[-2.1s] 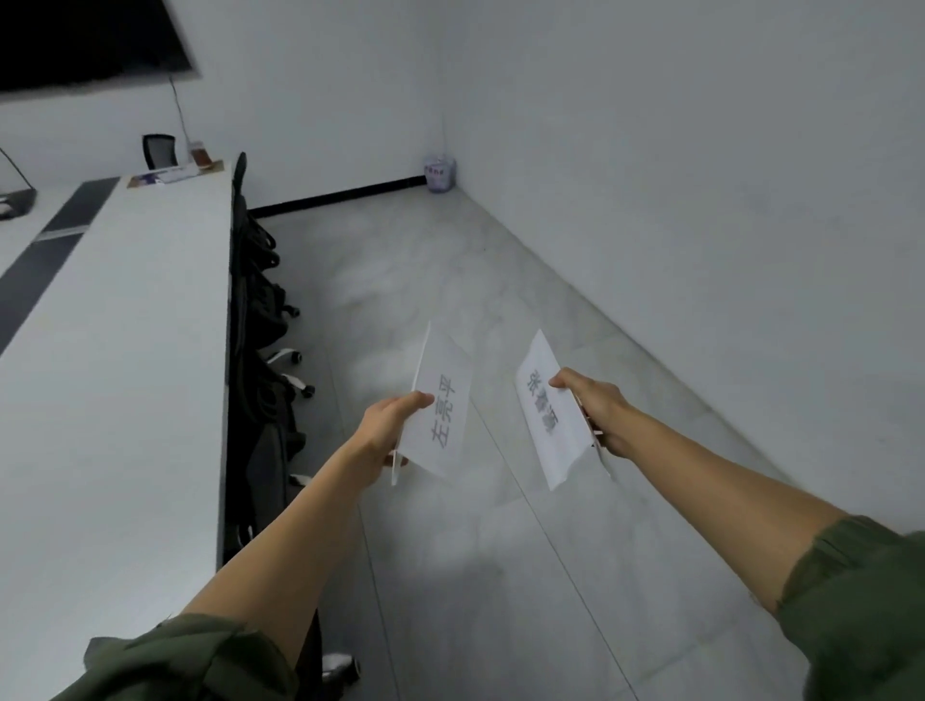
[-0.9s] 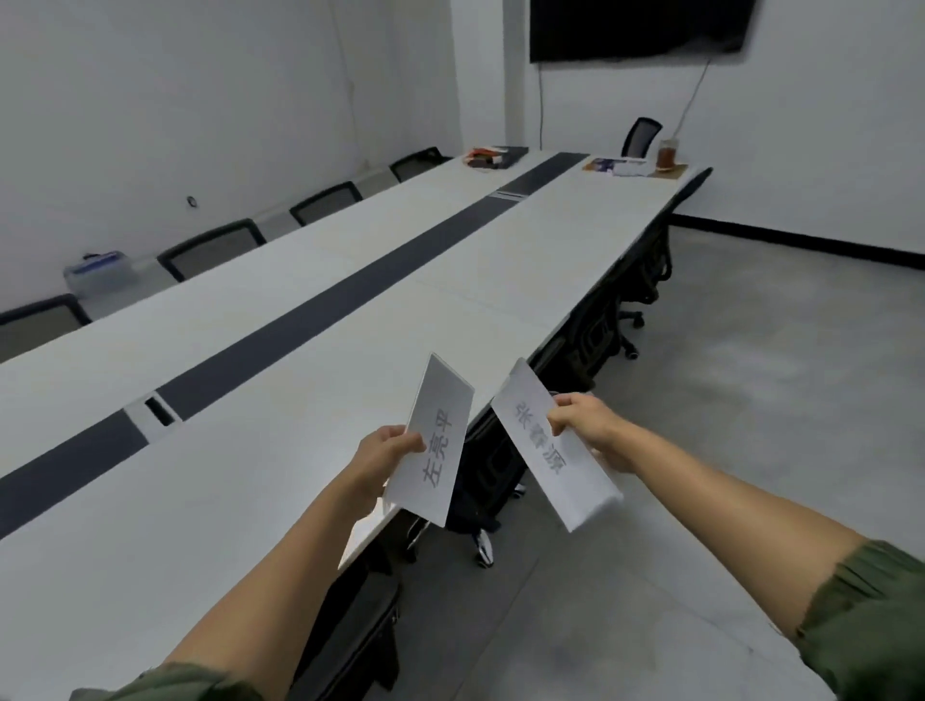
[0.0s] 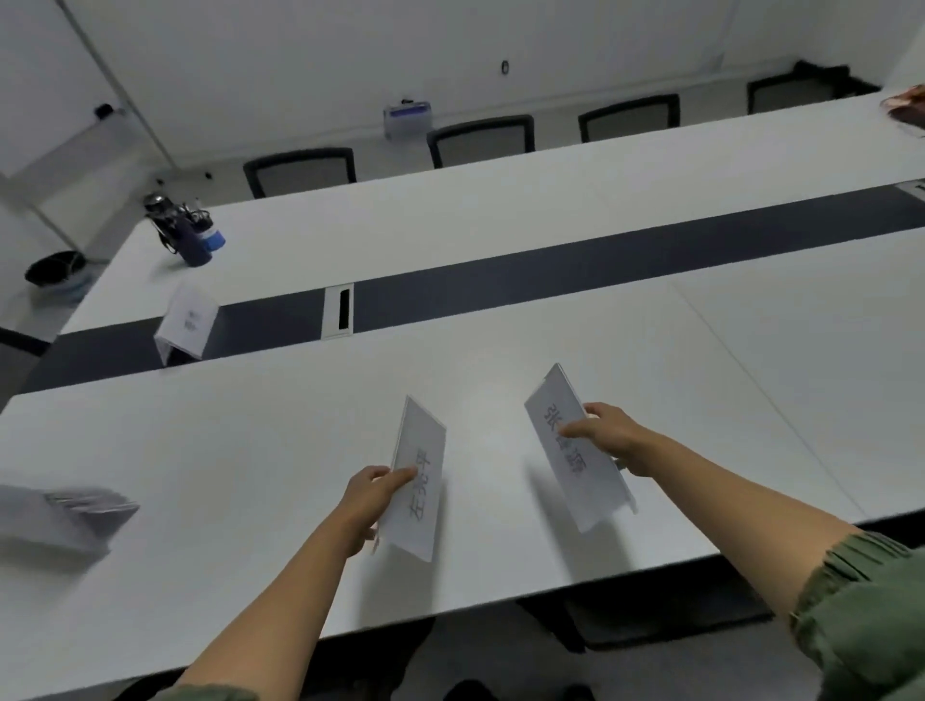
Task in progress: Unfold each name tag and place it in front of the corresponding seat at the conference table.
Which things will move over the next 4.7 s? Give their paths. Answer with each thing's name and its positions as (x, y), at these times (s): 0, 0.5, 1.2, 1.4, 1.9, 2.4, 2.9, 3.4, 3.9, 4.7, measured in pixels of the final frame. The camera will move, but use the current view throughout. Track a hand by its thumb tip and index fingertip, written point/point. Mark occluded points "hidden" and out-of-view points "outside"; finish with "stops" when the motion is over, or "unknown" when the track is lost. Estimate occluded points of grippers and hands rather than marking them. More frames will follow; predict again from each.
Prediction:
white name tag 左亮平: (416, 480) (401, 428) (384, 393) (385, 394) (381, 402) (381, 402) (366, 394) (363, 405) (293, 427) (280, 423)
white name tag 张春源: (577, 447) (531, 403) (520, 387) stops
left hand: (414, 469)/(398, 475) (404, 425)/(384, 422) (381, 390)/(374, 384) (378, 393)/(368, 383) (300, 467)/(293, 459) (194, 549)/(192, 540) (189, 518)/(186, 496) (203, 508)/(197, 492) stops
right hand: (560, 431)/(569, 417) (517, 390)/(528, 389) (513, 382)/(517, 380) (507, 379)/(531, 369) (476, 413)/(490, 386) (385, 450)/(407, 431) (321, 404)/(349, 416) (358, 396)/(362, 366) (263, 417)/(272, 400) (269, 405)/(282, 379)

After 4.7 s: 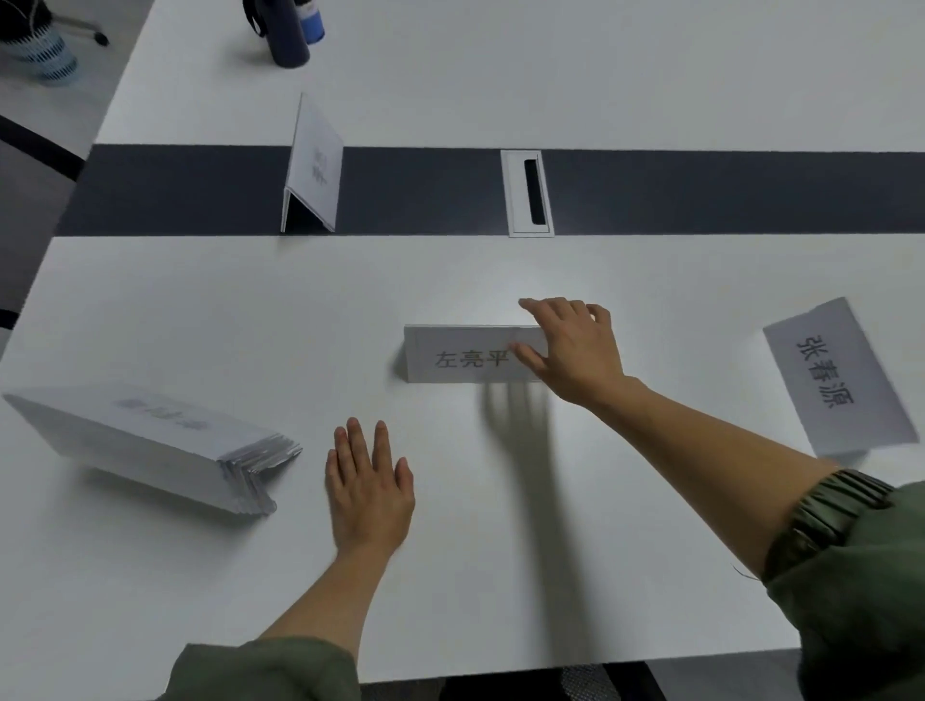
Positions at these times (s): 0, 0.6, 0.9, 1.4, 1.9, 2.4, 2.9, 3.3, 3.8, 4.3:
white name tag 张春源: (837, 376) (837, 376) (837, 376) (851, 386) (843, 369) (894, 366) (888, 343) (908, 344) (915, 334) (915, 334)
left hand: (397, 467)/(373, 435) (650, 486)/(626, 464) (856, 521)/(815, 498) outside/(869, 382) (911, 389)/(863, 351) (922, 366)/(915, 333) outside/(911, 318) outside (910, 481)/(866, 462) outside
right hand: (515, 345)/(525, 305) outside outside outside outside outside outside outside outside outside/(922, 534)

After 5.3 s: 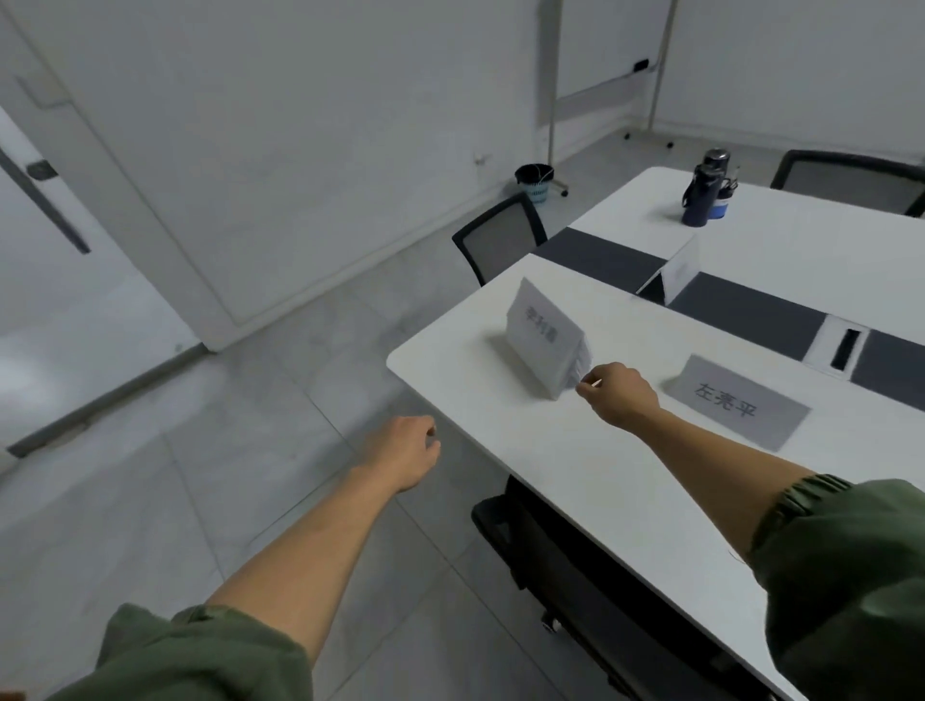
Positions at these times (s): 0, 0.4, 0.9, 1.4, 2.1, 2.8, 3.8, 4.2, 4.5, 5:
white name tag 李利春: (545, 335) (545, 335) (545, 335) (552, 336) (598, 384) (598, 451) hidden hidden hidden hidden
white name tag 余世芬: hidden hidden hidden hidden (532, 321) (556, 321) outside hidden hidden hidden
left hand: (434, 432)/(429, 429) (395, 339)/(399, 334) (432, 308)/(436, 307) (474, 287)/(477, 288) (536, 319)/(562, 322) (560, 326)/(579, 333) outside unknown
right hand: (581, 385)/(583, 391) (530, 326)/(532, 331) (533, 308)/(558, 309) (538, 307)/(547, 314) (589, 348)/(582, 368) (588, 414)/(582, 428) unknown

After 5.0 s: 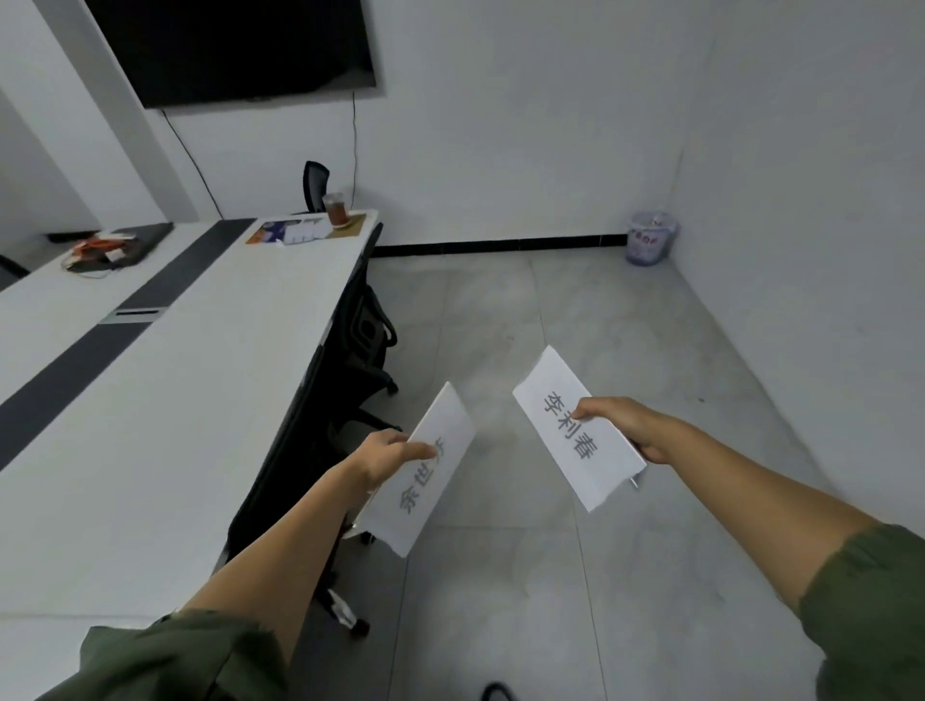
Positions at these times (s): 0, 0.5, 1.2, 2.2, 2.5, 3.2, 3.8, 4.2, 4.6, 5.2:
white name tag 李利春: (577, 426) (505, 288) (350, 235) (248, 270) (238, 291) (233, 300) stops
white name tag 余世芬: (418, 470) (402, 315) (285, 271) (213, 304) (191, 321) (177, 330) (180, 325) (178, 340) (159, 373) (136, 415)
left hand: (436, 451)/(422, 459) (413, 302)/(402, 313) (289, 259)/(269, 279) (217, 298)/(198, 329) (197, 317)/(177, 344) (177, 337)/(160, 348) (176, 358)/(167, 372) (165, 418)/(149, 435) (143, 476)/(115, 495) (144, 478)/(111, 498)
right hand: (574, 421)/(568, 430) (503, 279)/(501, 291) (340, 223)/(343, 236) (238, 266)/(242, 271) (228, 288)/(232, 293) (224, 297)/(228, 300) (190, 296)/(174, 293) (181, 329)/(153, 332) (147, 367)/(136, 372) (118, 407)/(109, 406)

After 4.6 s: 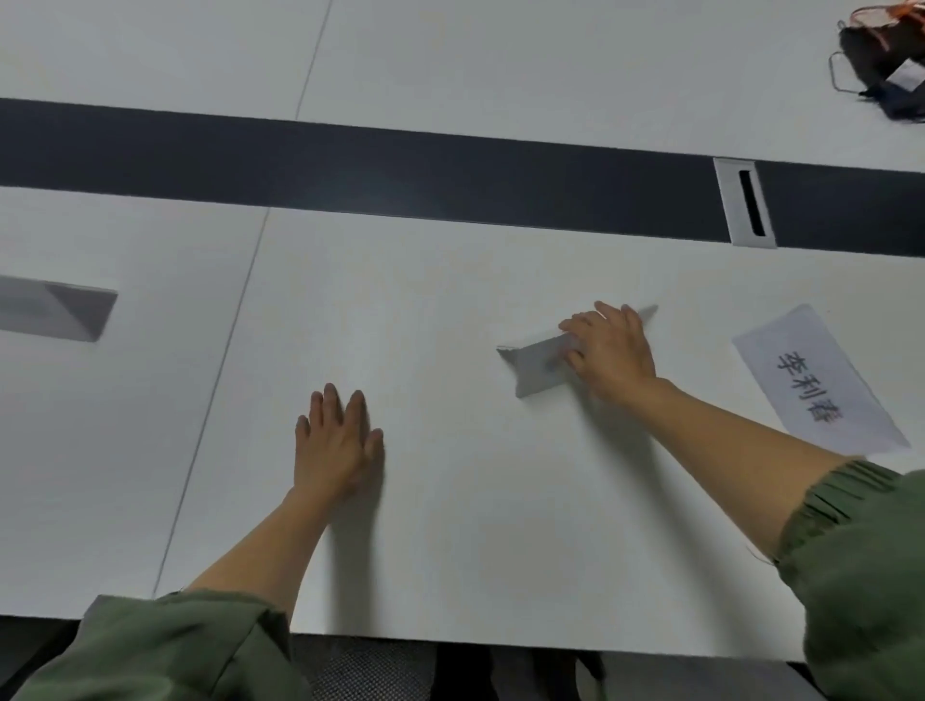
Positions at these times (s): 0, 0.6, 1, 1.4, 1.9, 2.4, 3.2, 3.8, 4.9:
white name tag 李利春: (815, 384) (815, 384) (815, 384) (815, 384) (815, 384) (815, 384) (829, 392) (915, 410) outside
white name tag 余世芬: (571, 354) (492, 347) (447, 345) (456, 344) stops
left hand: (373, 429)/(353, 398) (368, 432)/(349, 395) (368, 434)/(350, 398) (368, 430)/(350, 394) (533, 460)/(520, 441) (805, 509)/(773, 482) (837, 389)/(847, 349) outside/(881, 388) (906, 444)/(864, 432)
right hand: (569, 346)/(563, 323) (480, 342)/(497, 313) (433, 340)/(459, 315) (473, 343)/(492, 301) (772, 426)/(779, 411) outside outside outside outside

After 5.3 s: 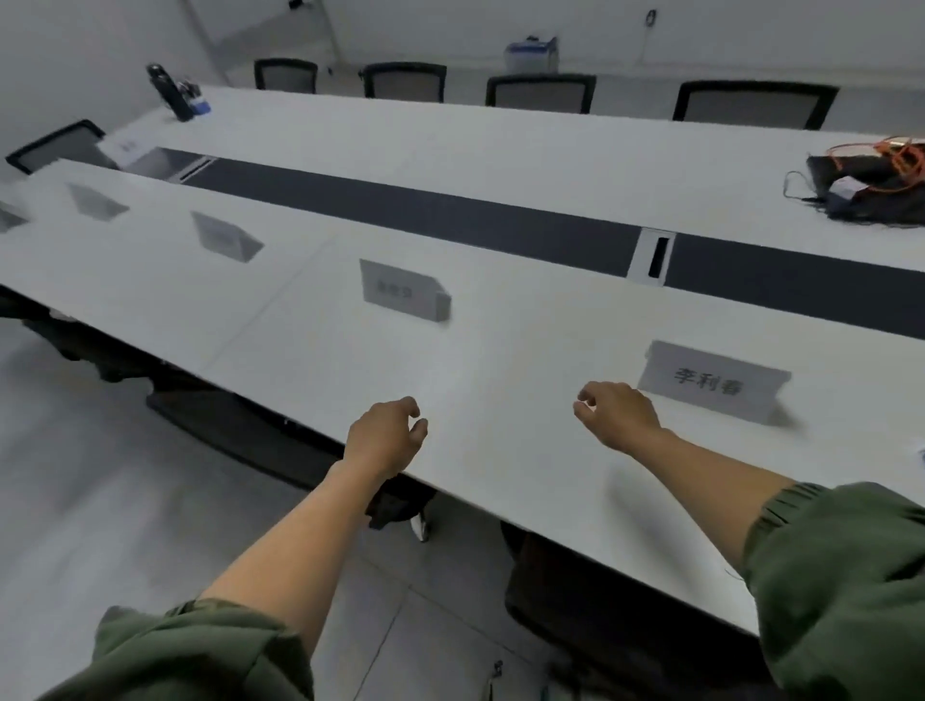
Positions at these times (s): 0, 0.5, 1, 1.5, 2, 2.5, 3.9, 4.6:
left hand: (421, 416)/(415, 411) outside outside outside outside outside outside outside
right hand: (579, 401)/(581, 399) (197, 458)/(215, 452) outside outside outside outside outside outside

